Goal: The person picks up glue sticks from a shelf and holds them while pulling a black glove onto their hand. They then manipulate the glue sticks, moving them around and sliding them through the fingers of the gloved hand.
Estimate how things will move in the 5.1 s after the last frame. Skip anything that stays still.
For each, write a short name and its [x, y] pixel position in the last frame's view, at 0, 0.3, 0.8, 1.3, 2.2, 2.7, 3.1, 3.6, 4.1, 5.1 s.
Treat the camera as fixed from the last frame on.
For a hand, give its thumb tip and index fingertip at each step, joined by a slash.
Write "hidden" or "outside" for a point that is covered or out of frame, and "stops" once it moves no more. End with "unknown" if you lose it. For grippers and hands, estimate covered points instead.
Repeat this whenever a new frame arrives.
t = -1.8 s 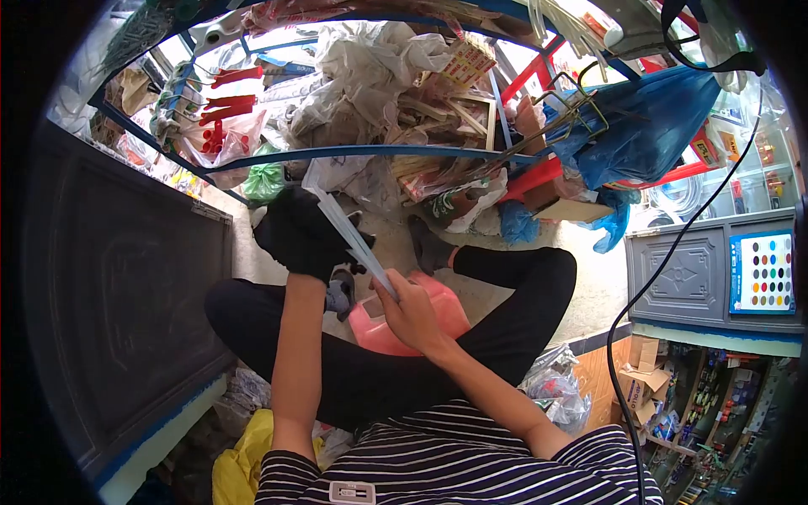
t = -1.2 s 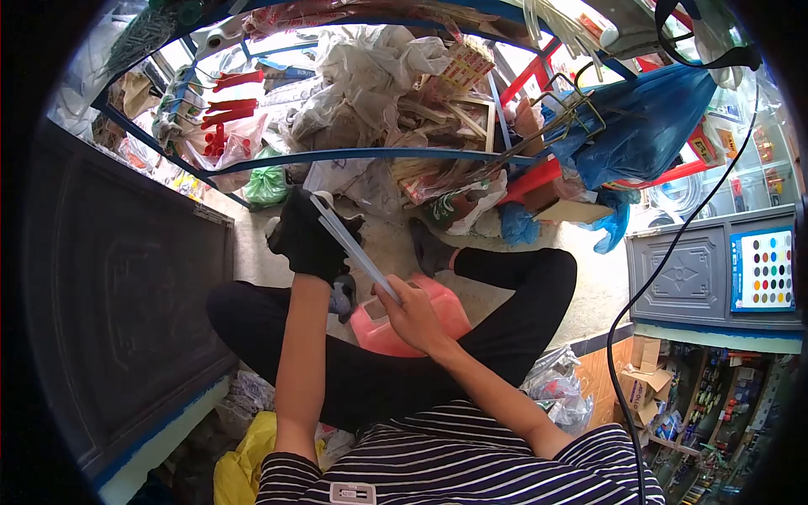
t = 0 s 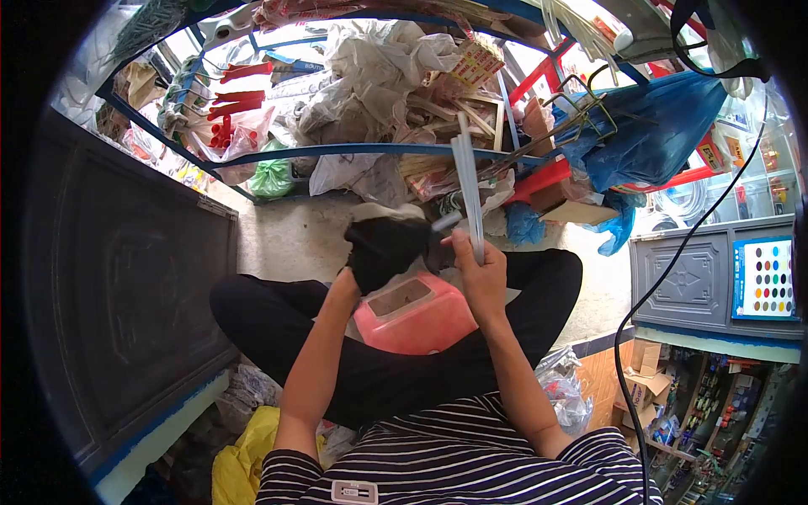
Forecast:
bunch of translucent glue sticks: [471, 199] [489, 190] [530, 204] [512, 211] [514, 210] [516, 178] [516, 174] [502, 178] [491, 175] [516, 174]
black work glove with white cuff: [385, 245] [396, 253] [343, 223] [343, 227] [359, 239] [392, 253] [389, 247] [399, 248] [399, 248] [395, 257]
left hand: [401, 255]/[408, 241] [399, 282]/[406, 262] [385, 222]/[379, 200] [352, 192]/[365, 188] [366, 218]/[376, 226] [424, 256]/[418, 237] [422, 245]/[426, 224] [442, 258]/[441, 233] [435, 248]/[440, 236] [435, 263]/[428, 272]
right hand: [456, 234]/[448, 247] [478, 226]/[472, 244] [502, 226]/[500, 245] [483, 232]/[483, 249] [497, 229]/[491, 246] [498, 194]/[476, 208] [494, 192]/[474, 200] [478, 204]/[459, 217] [462, 206]/[454, 214] [485, 203]/[497, 187]

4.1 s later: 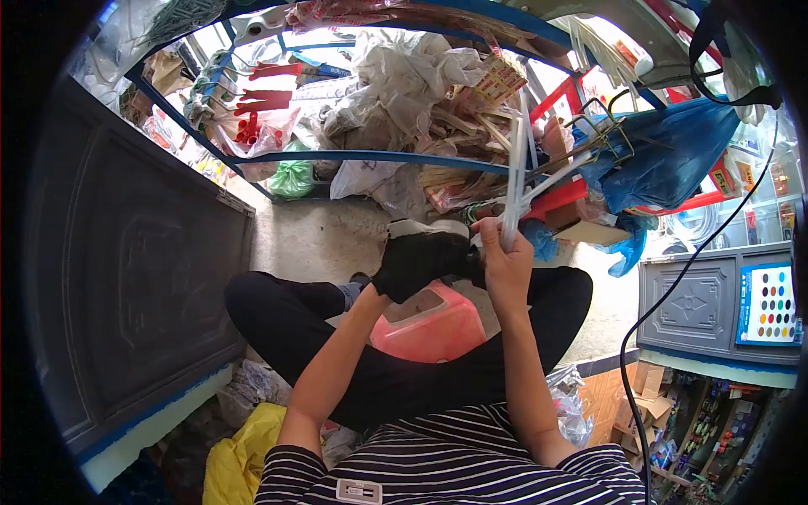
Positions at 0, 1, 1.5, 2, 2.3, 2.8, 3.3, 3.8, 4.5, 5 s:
bunch of translucent glue sticks: [514, 192] [538, 192] [437, 223] [396, 268] [394, 265] [406, 259] [473, 215] [464, 237] [461, 237] [579, 239]
black work glove with white cuff: [420, 256] [416, 265] [405, 257] [370, 223] [361, 218] [366, 215] [436, 277] [435, 276] stops
left hand: [456, 258]/[461, 247] [455, 273]/[446, 281] [447, 252]/[444, 256] [399, 211]/[401, 213] [385, 201]/[383, 202] [380, 193]/[391, 190] [462, 295]/[461, 290] [467, 285]/[472, 276] [468, 282]/[468, 277] [464, 283]/[462, 274]
right hand: [485, 220]/[476, 227] [508, 218]/[519, 204] [448, 255]/[453, 247] [414, 297]/[423, 291] [408, 301]/[414, 303] [423, 295]/[428, 300] [476, 254]/[481, 245] [479, 269]/[483, 253] [476, 268]/[480, 252] [555, 263]/[548, 268]

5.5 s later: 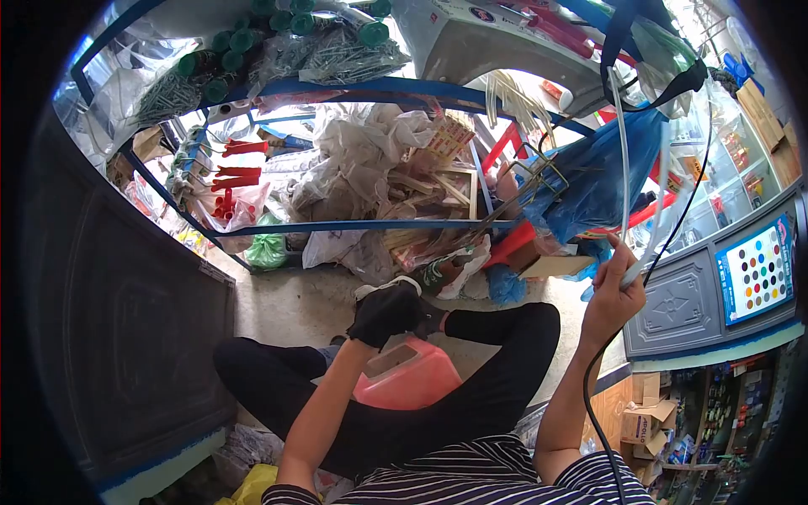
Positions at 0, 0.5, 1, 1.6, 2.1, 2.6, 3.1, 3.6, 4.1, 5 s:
bunch of translucent glue sticks: [646, 246] [650, 272] [639, 220] [573, 123] [600, 122] [525, 221] [402, 307] [408, 305] [407, 303] [381, 336]
black work glove with white cuff: [385, 312] [381, 307] [380, 307] [372, 304] [363, 301] [366, 300] [335, 290] [341, 291] [342, 293] [332, 294]
left hand: [418, 301]/[416, 306] [404, 289]/[409, 295] [412, 303]/[410, 298] [400, 297]/[402, 293] [394, 284]/[393, 291] [404, 291]/[408, 278] [358, 263]/[359, 266] [362, 265]/[370, 266] [353, 311]/[351, 314] [323, 266]/[330, 274]
right hand: [622, 246]/[607, 237] [642, 253]/[621, 254] [620, 220]/[598, 225] [572, 143]/[577, 136] [572, 135]/[566, 123] [498, 236]/[488, 240] [408, 329]/[399, 335] [414, 318]/[404, 328] [411, 318]/[407, 321] [398, 351]/[405, 343]

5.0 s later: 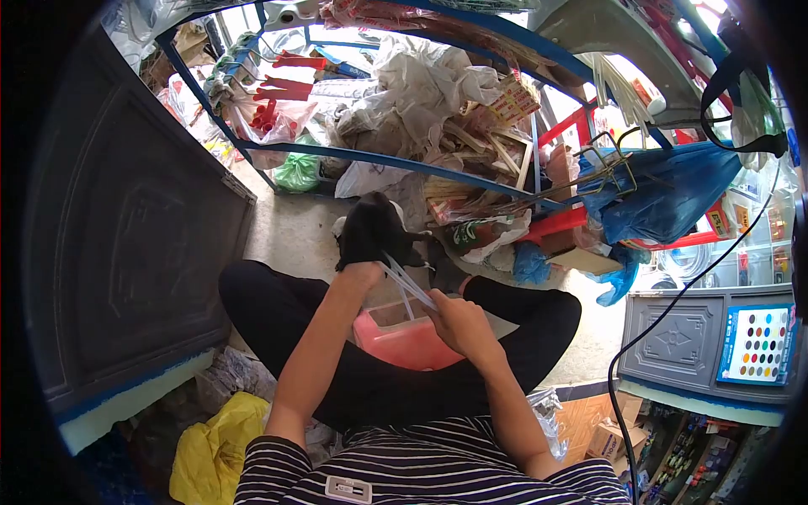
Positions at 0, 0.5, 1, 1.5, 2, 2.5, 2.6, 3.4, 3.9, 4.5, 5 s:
bunch of translucent glue sticks: [413, 288] [425, 279] [417, 276] [411, 254] [385, 298] [429, 268] [435, 264] [469, 282] [459, 259] [456, 261] [453, 264]
black work glove with white cuff: [372, 231] [362, 226] [376, 234] [383, 231] [370, 231] [390, 251] [394, 252] [418, 266] [404, 261] stops
left hand: [369, 199]/[375, 209] [350, 196]/[352, 202] [376, 204]/[380, 210] [390, 231]/[398, 216] [405, 246]/[409, 233] [427, 237]/[431, 221] [426, 239]/[425, 227] [451, 259]/[456, 251] [432, 238]/[429, 245] [435, 256]/[433, 257] [434, 252]/[426, 258]
right hand: [428, 308]/[436, 301] [423, 290]/[434, 286] [404, 291]/[411, 284] [393, 271]/[395, 266] [377, 307]/[378, 293] [426, 281]/[413, 278] [429, 278]/[415, 280] [450, 262]/[434, 271] [439, 240]/[425, 262] [436, 243]/[425, 265] [435, 248]/[422, 266]

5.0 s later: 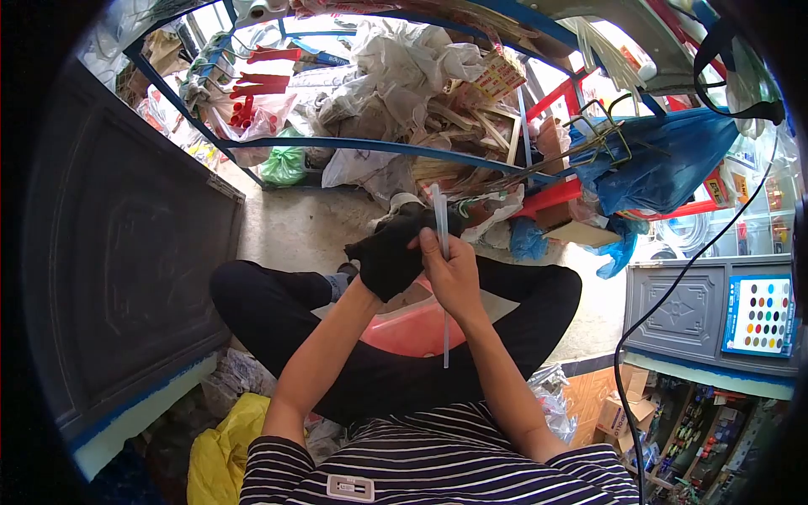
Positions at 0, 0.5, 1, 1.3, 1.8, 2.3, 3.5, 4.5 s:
bunch of translucent glue sticks: [443, 246] [446, 246] [425, 249] [432, 249] [431, 248] [439, 259] [444, 256] [430, 257]
black work glove with white cuff: [393, 250] [394, 249] [387, 237] [390, 238] [369, 229] [389, 235] stops
left hand: [424, 235]/[416, 242] [427, 236]/[428, 234] [409, 226]/[416, 224] [422, 233]/[424, 214] [393, 217]/[401, 199] [413, 219]/[419, 212] [420, 233]/[415, 231] [420, 226]/[417, 224]
right hand: [422, 230]/[411, 250] [428, 224]/[417, 247] [413, 244]/[408, 258] [418, 245]/[412, 258] [427, 241]/[429, 228] [424, 239]/[413, 260] [429, 241]/[418, 258] [417, 245]/[406, 258]

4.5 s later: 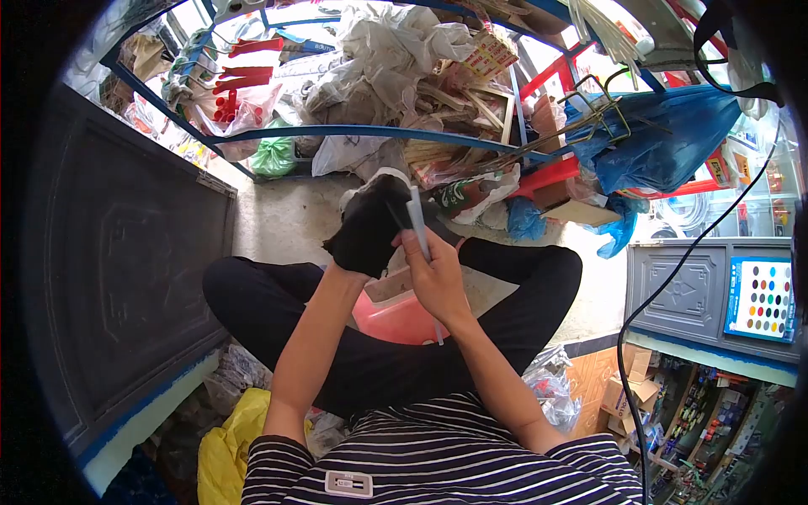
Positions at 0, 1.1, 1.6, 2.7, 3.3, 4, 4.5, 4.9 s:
bunch of translucent glue sticks: [422, 244] [428, 241] [400, 249] [392, 259] [387, 279] [386, 299] [409, 258] [484, 227]
black work glove with white cuff: [371, 223] [376, 226] [352, 216] [349, 214] [339, 208] [348, 208] [379, 227] [393, 230]
left hand: [410, 211]/[407, 210] [404, 207]/[409, 206] [374, 189]/[370, 187] [339, 174]/[349, 181] [330, 166]/[339, 174] [345, 165]/[349, 179] [405, 201]/[398, 204] [428, 226]/[425, 227]
right hand: [406, 231]/[397, 246] [404, 230]/[392, 245] [389, 248]/[386, 261] [386, 265]/[388, 269] [383, 286]/[377, 265] [394, 292]/[369, 270] [410, 263]/[406, 246] [440, 220]/[445, 218]

